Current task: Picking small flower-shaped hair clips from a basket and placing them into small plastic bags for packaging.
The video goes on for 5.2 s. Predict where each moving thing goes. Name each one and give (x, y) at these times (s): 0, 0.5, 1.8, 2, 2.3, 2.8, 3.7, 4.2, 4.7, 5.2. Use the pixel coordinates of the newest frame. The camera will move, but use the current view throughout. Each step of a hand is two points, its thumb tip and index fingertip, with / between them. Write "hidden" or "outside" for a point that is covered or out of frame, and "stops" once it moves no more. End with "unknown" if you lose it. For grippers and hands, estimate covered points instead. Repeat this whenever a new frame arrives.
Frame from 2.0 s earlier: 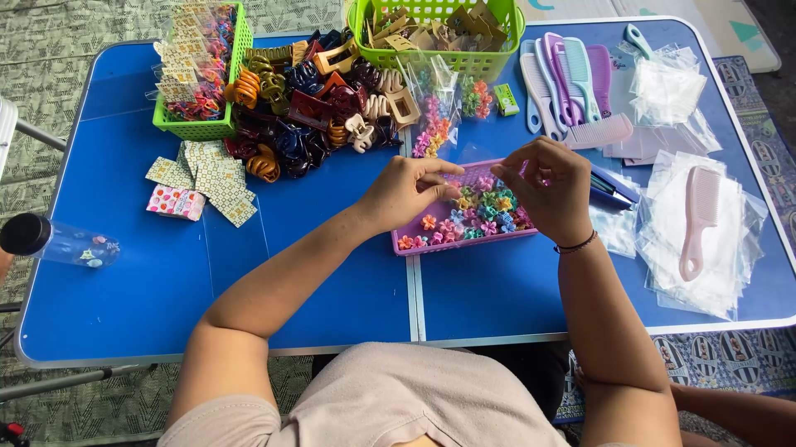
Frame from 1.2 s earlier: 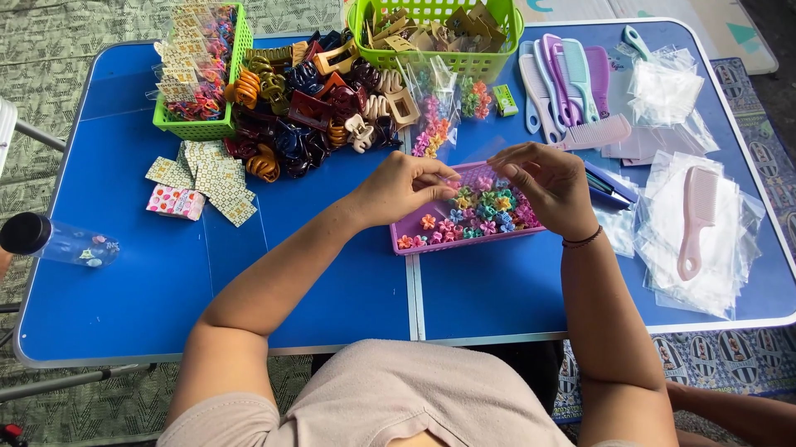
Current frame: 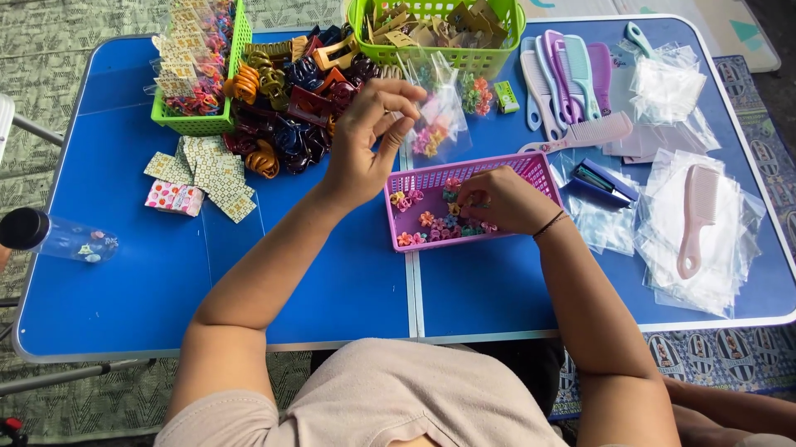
small clear plastic bag: (438, 114) (450, 140) (455, 147) (454, 148) (458, 161) (461, 149) (474, 175) (476, 178) (479, 174) (473, 179)
pink flower hair clips: hidden hidden hidden hidden hidden hidden (517, 159) (512, 158) (507, 157) (460, 190)
left hand: (415, 116)/(413, 118) (436, 139)/(440, 147) (441, 146)/(444, 155) (441, 144)/(445, 155) (455, 158)/(459, 167) (450, 152)/(457, 158) (460, 171)/(468, 180) (466, 184)/(474, 195) (463, 178)/(475, 186) (464, 172)/(476, 183)
right hand: (466, 215)/(459, 205) (533, 139)/(521, 126) (532, 184)/(529, 179) (535, 174)/(536, 159) (529, 175)/(523, 167) (521, 182)/(528, 169) (518, 157)/(500, 147) (499, 167)/(473, 165) (500, 165)/(523, 124) (483, 172)/(484, 152)

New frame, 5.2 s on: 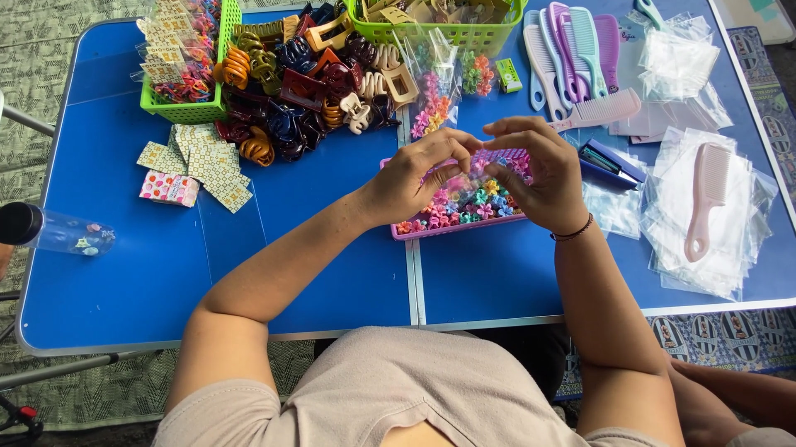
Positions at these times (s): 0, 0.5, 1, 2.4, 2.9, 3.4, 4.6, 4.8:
small clear plastic bag: (470, 170) (482, 138) (480, 139) (474, 135) (492, 142) (501, 166) (501, 161) (491, 153)
pink flower hair clips: (458, 181) (469, 162) (459, 144) (449, 137) (467, 158) (484, 190) (487, 189) (483, 178)
blue flower hair clip: hidden hidden hidden hidden (545, 128) (501, 176) (466, 174) (462, 168)
blue flower hair clip: hidden hidden hidden hidden hidden hidden (557, 159) (580, 127)
left hand: (462, 163)/(474, 174) (464, 183)/(475, 148) (453, 144)/(464, 129) (448, 141)/(455, 121) (458, 167)/(474, 150) (470, 189)/(488, 175) (473, 195)/(489, 172) (468, 187)/(486, 164)
right hand: (481, 162)/(482, 141) (524, 127)/(517, 125) (518, 134)/(516, 128) (497, 164)/(505, 164) (559, 137)/(556, 123) (530, 153)/(524, 141) (538, 194)/(498, 168) (559, 151)/(525, 125)

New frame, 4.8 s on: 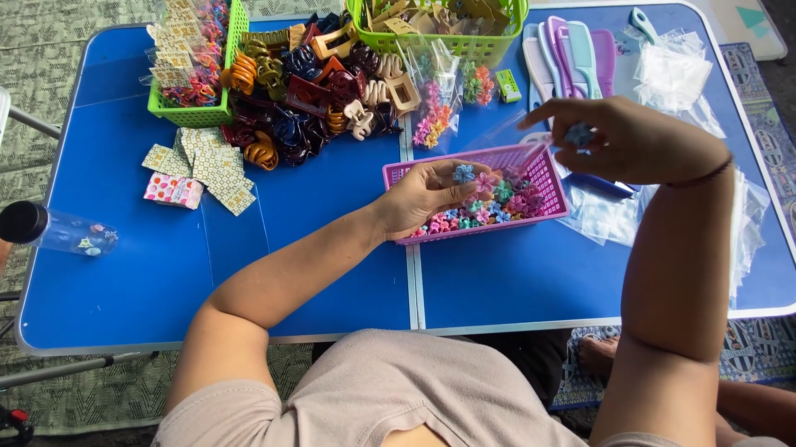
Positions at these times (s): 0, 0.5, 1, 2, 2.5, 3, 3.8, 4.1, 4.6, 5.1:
small clear plastic bag: (493, 159) (496, 167) (498, 189) (480, 153) (468, 119) (474, 101) (484, 85) stops
small clear plastic bag: hidden hidden hidden hidden hidden hidden hidden hidden (583, 205) (548, 131)
pink flower hair clips: (484, 184) (487, 190) (487, 214) (480, 177) (478, 135) (486, 114) (487, 99) stops
blue flower hair clip: (464, 174) (467, 184) (471, 199) (457, 171) (457, 138) (469, 116) (473, 104) stops
blue flower hair clip: (580, 135) (571, 98) (532, 151) (468, 165) (462, 130) (471, 109) (476, 97) stops
left hand: (470, 192)/(487, 170) (474, 200)/(486, 180) (475, 217)/(496, 203) (479, 190)/(482, 166) (461, 165)/(458, 123) (457, 169)/(457, 129) (469, 191)/(480, 169) (454, 177)/(466, 160) (449, 176)/(461, 161) (455, 168)/(464, 160)
right hand: (559, 158)/(525, 133) (559, 110)/(563, 95) (545, 160)/(528, 135) (500, 151)/(481, 154) (489, 106)/(488, 102) (487, 90)/(485, 84) (498, 85)/(512, 62) (565, 85)/(572, 75) (555, 179)/(567, 173) (565, 124)/(561, 123)

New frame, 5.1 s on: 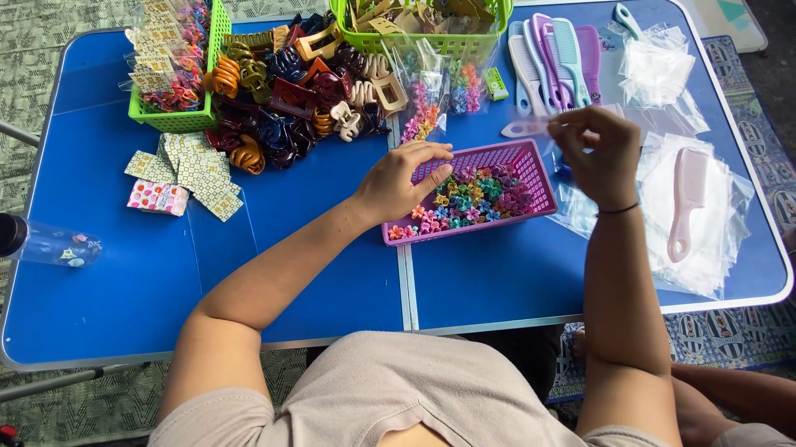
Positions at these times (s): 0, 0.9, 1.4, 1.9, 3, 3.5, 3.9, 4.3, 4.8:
small clear plastic bag: (537, 127) (439, 123) (471, 147) (476, 135) (469, 134) (470, 132) (471, 128) (473, 145) (484, 156)
teal flower hair clip: hidden hidden hidden hidden hidden (496, 181) (508, 161) (528, 125) (485, 157)
left hand: (446, 165)/(454, 156) (424, 122)/(439, 109) (452, 167)/(448, 135) (444, 154)/(448, 145) (443, 150)/(448, 145) (442, 149)/(447, 143) (442, 147)/(447, 140) (450, 159)/(455, 152) (451, 160)/(458, 155)
right hand: (553, 120)/(549, 118) (477, 160)/(474, 152) (503, 140)/(499, 138) (517, 120)/(513, 115) (494, 185)/(490, 180) (494, 189)/(487, 179) (523, 156)/(509, 159) (540, 125)/(528, 123) (522, 143)/(511, 153)

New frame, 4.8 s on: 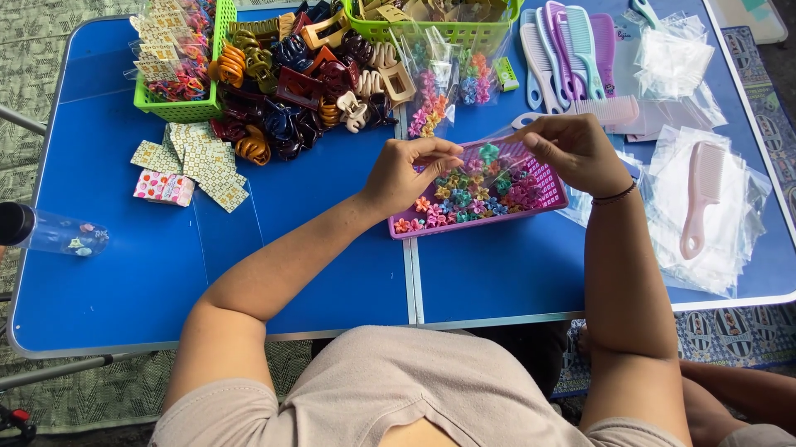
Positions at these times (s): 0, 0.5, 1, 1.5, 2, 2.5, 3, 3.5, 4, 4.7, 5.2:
small clear plastic bag: (488, 151) (474, 157) (477, 146) (475, 152) (448, 131) (458, 120) (455, 123) (456, 120) (458, 121) (479, 164) (475, 151)
teal flower hair clip: (489, 153) (465, 170) (468, 154) (461, 158) (456, 139) (453, 137) (447, 135) (445, 132) (443, 132) (461, 167) (453, 151)
teal flower hair clip: hidden hidden hidden hidden hidden hidden hidden (506, 181) (534, 130) (493, 173) (474, 155)
left hand: (455, 156)/(462, 150) (457, 157)/(460, 141) (455, 157)/(462, 144) (458, 160)/(466, 140) (442, 131)/(448, 119) (443, 130)/(444, 109) (454, 145)/(448, 112) (452, 142)/(446, 112) (450, 139)/(445, 110) (466, 180)/(473, 143) (460, 161)/(461, 128)
right hand: (527, 138)/(516, 148) (496, 178)/(479, 171) (496, 165)/(474, 147) (501, 166)/(478, 147) (507, 149)/(504, 142) (495, 188)/(486, 181) (496, 185)/(492, 180) (476, 192)/(471, 181) (533, 137)/(533, 111) (500, 179)/(485, 159) (526, 136)/(486, 157)

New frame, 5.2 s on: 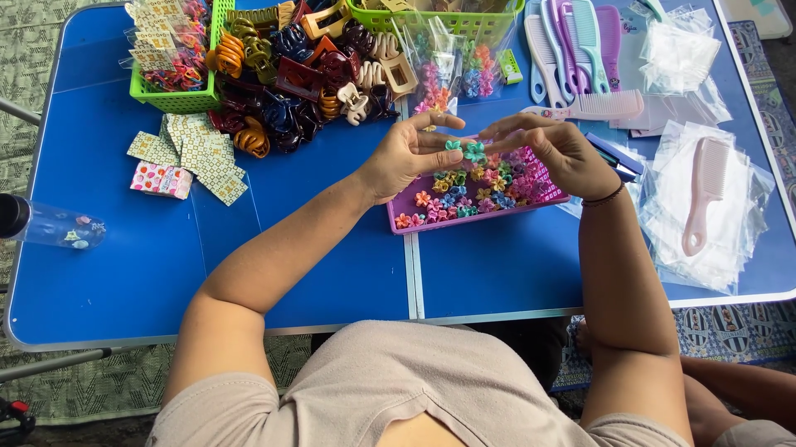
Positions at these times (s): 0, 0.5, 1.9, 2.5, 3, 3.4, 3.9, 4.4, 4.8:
small clear plastic bag: (475, 147) (466, 145) (447, 114) (447, 116) (447, 118) (473, 140) (479, 152) stops
teal flower hair clip: (453, 147) (440, 149) (439, 138) (438, 135) (431, 129) (442, 145) (448, 160) stops
teal flower hair clip: (474, 150) (450, 151) (447, 137) (448, 135) (451, 139) (459, 155) (466, 172) stops
coral pink flower hair clip: hidden hidden (493, 168) (494, 166) (579, 92) (530, 124) (489, 151) (478, 154) (466, 144)
left hand: (460, 157)/(461, 123) (464, 163)/(467, 129) (437, 116)/(451, 106) (434, 113)/(450, 106) (445, 135)/(452, 113) (457, 148)/(467, 122) (464, 167)/(476, 145) (457, 155)/(473, 138) (457, 164)/(469, 146)
right hand: (527, 131)/(486, 152) (506, 165)/(466, 162) (499, 177)/(495, 164) (501, 170)/(490, 157) (572, 91)/(581, 78) (531, 124)/(541, 124) (496, 152)/(504, 146) (541, 134)/(495, 121) (539, 136)/(475, 147)

